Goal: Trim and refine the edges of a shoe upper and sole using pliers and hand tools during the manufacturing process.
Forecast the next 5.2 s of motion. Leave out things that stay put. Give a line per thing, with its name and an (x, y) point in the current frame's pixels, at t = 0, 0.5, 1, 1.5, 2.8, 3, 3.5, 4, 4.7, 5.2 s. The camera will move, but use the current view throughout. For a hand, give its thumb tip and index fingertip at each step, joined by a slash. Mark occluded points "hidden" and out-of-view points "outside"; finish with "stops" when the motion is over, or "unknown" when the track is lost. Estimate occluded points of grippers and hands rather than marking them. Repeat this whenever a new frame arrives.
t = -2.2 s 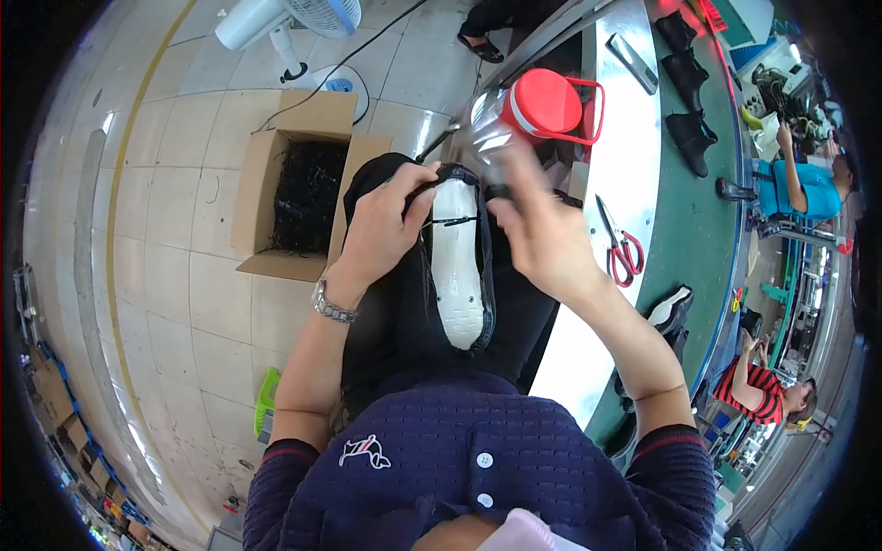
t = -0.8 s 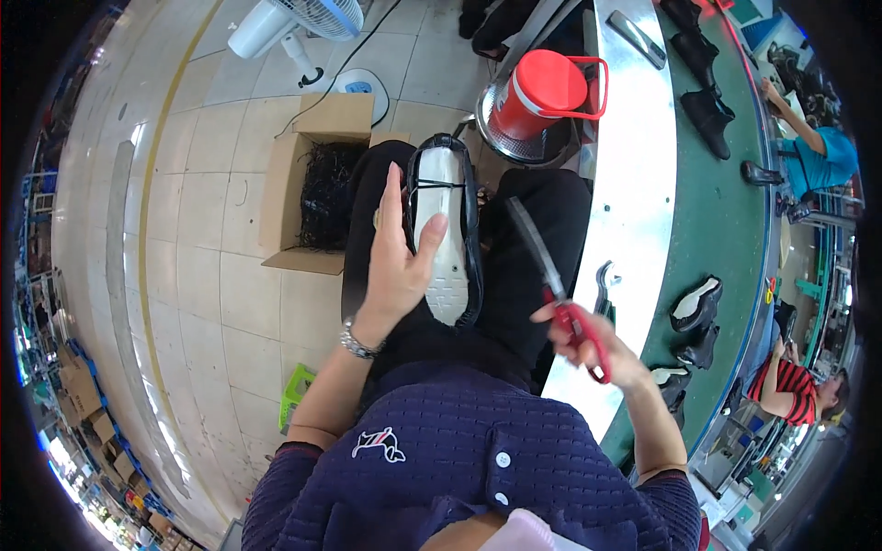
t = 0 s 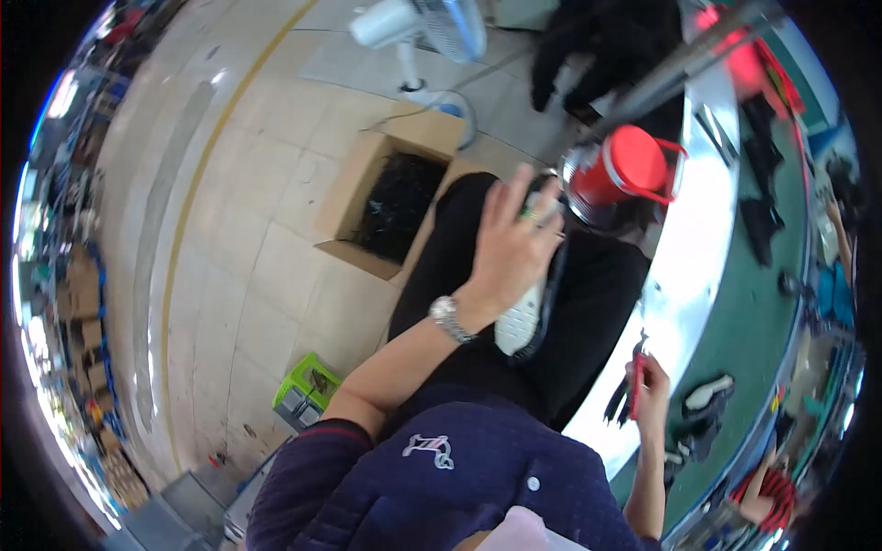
black ankle boot with white insole: (531, 282) (530, 282) (569, 265) (611, 218) (597, 233) (597, 232) (591, 229) (589, 232) (600, 228) (585, 249)
green-handled lasting pliers: (624, 382) (624, 382) (630, 371) (652, 349) (660, 245) (671, 241) (659, 216) (636, 222) (610, 218) (642, 226)
red-handled scissors: (637, 375) (674, 351) stops
left hand: (551, 243)/(552, 217) (400, 176)/(389, 169) (604, 290)/(610, 251) (618, 190)/(611, 188) (594, 257)/(611, 221) (595, 259)/(611, 221) (595, 255)/(606, 223) (582, 242)/(597, 202) (562, 248)/(567, 181) (549, 259)/(558, 162)
right hand: (624, 367)/(627, 367) (667, 352)/(677, 340) (632, 373)/(652, 355) (641, 361)/(653, 321) (655, 254)/(667, 219) (664, 247)/(679, 215) (636, 258)/(648, 211) (635, 258)/(649, 205) (608, 251)/(631, 200) (631, 263)/(640, 223)

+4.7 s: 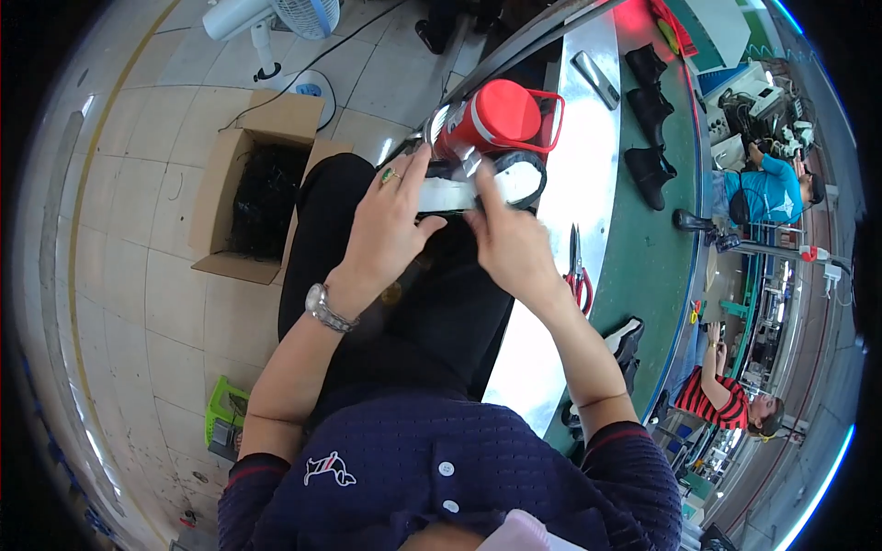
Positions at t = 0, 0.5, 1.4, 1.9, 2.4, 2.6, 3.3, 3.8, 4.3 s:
black ankle boot with white insole: (466, 189) (453, 214) (396, 253) (400, 252) (393, 257) (389, 257) (394, 255) stops
green-handled lasting pliers: (475, 176) (515, 177) (396, 265) (420, 268) (428, 164) (397, 194) (374, 246) (397, 295) (365, 265)
left hand: (430, 215)/(423, 144) (417, 230)/(409, 127) (368, 277)/(363, 267) (384, 220)/(389, 197) (389, 221)/(391, 196) (390, 238)/(389, 204) (388, 283)/(380, 214) (356, 253)/(379, 223) (388, 279)/(371, 218)
right hand: (480, 208)/(498, 151) (508, 216)/(512, 173) (440, 296)/(399, 249) (455, 300)/(413, 248) (436, 210)/(398, 155) (436, 227)/(399, 173) (412, 272)/(374, 216) (462, 299)/(384, 293) (410, 287)/(358, 237)

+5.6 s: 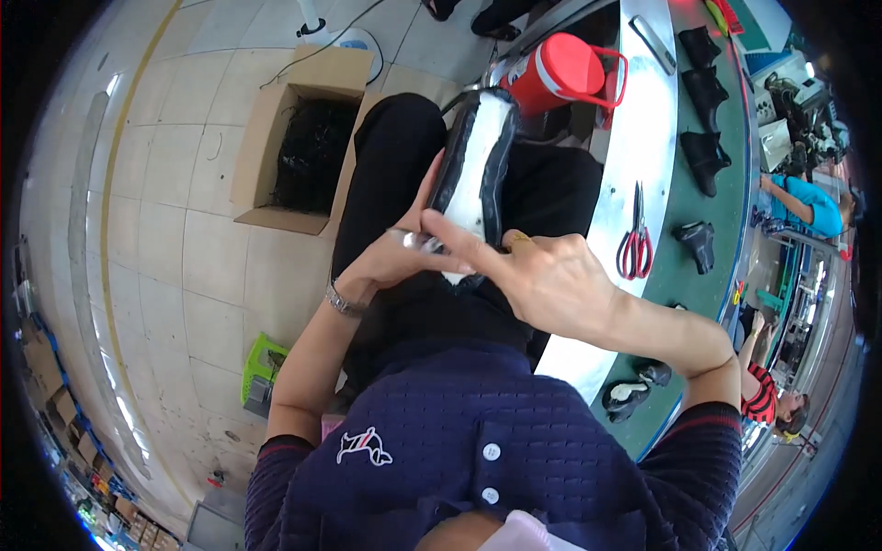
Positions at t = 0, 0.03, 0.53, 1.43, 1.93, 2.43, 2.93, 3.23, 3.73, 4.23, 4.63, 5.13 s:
black ankle boot with white insole: (471, 186) (469, 182) (461, 181) (483, 199) (481, 239) (463, 220) (569, 232) (672, 270) (680, 268) (686, 267) stops
green-handled lasting pliers: (438, 245) (424, 257) (448, 199) (564, 271) (523, 307) (574, 261) (605, 302) stops
black ankle boot with white insole: (696, 244) (696, 244) (696, 244) (696, 244) (696, 244) (696, 244) (696, 244) (696, 244) (696, 244) (701, 173) (715, 202) (628, 261)
left hand: (469, 274)/(440, 154) (467, 269)/(437, 151) (458, 268)/(436, 170) (485, 275)/(466, 158) (504, 224)/(485, 187) (480, 195)/(473, 155) (550, 119)/(589, 156) (551, 160)/(548, 143) (572, 217)/(565, 205) (554, 211)/(554, 211) (533, 220)/(536, 213) (581, 309)/(642, 203)
right hand: (505, 269)/(438, 218) (501, 271)/(434, 225) (508, 220)/(449, 163) (556, 277)/(545, 266) (512, 291)/(509, 326) (559, 281)/(567, 271) (600, 321)/(628, 248) (665, 310)/(682, 302) (706, 199)/(715, 207) (694, 151)/(701, 155) (740, 206)/(733, 204) (704, 226)/(690, 224)

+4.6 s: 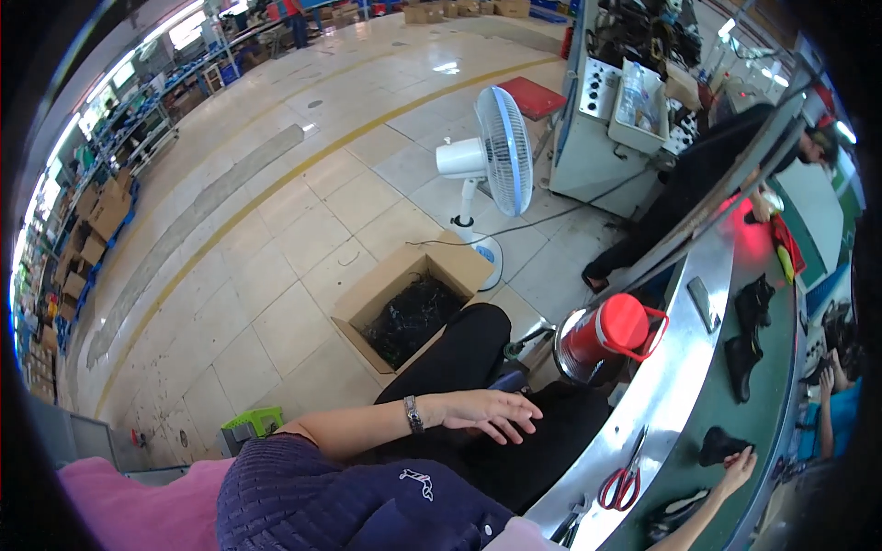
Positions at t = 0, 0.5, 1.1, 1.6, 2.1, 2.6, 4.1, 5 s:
green-handled lasting pliers: (571, 523) (571, 523) (575, 519) (563, 487) (548, 358) (552, 358) (554, 319) (579, 299)
black ankle boot with white insole: (722, 448) (580, 455) (490, 372) (495, 375) (514, 388) (514, 385) stops
left hand: (531, 416)/(541, 419) (536, 484)/(613, 416) (474, 418)/(492, 354) (519, 349)/(514, 345) (528, 338)/(527, 321) (522, 334)/(531, 322) (521, 332)/(532, 326) (520, 326)/(520, 310)
right hand: (750, 450)/(745, 451) (659, 435)/(648, 435) (558, 527)/(590, 521) (560, 493)/(559, 475) (545, 380)/(557, 353) (545, 381)/(560, 354) (559, 356)/(572, 316) (562, 340)/(587, 299)

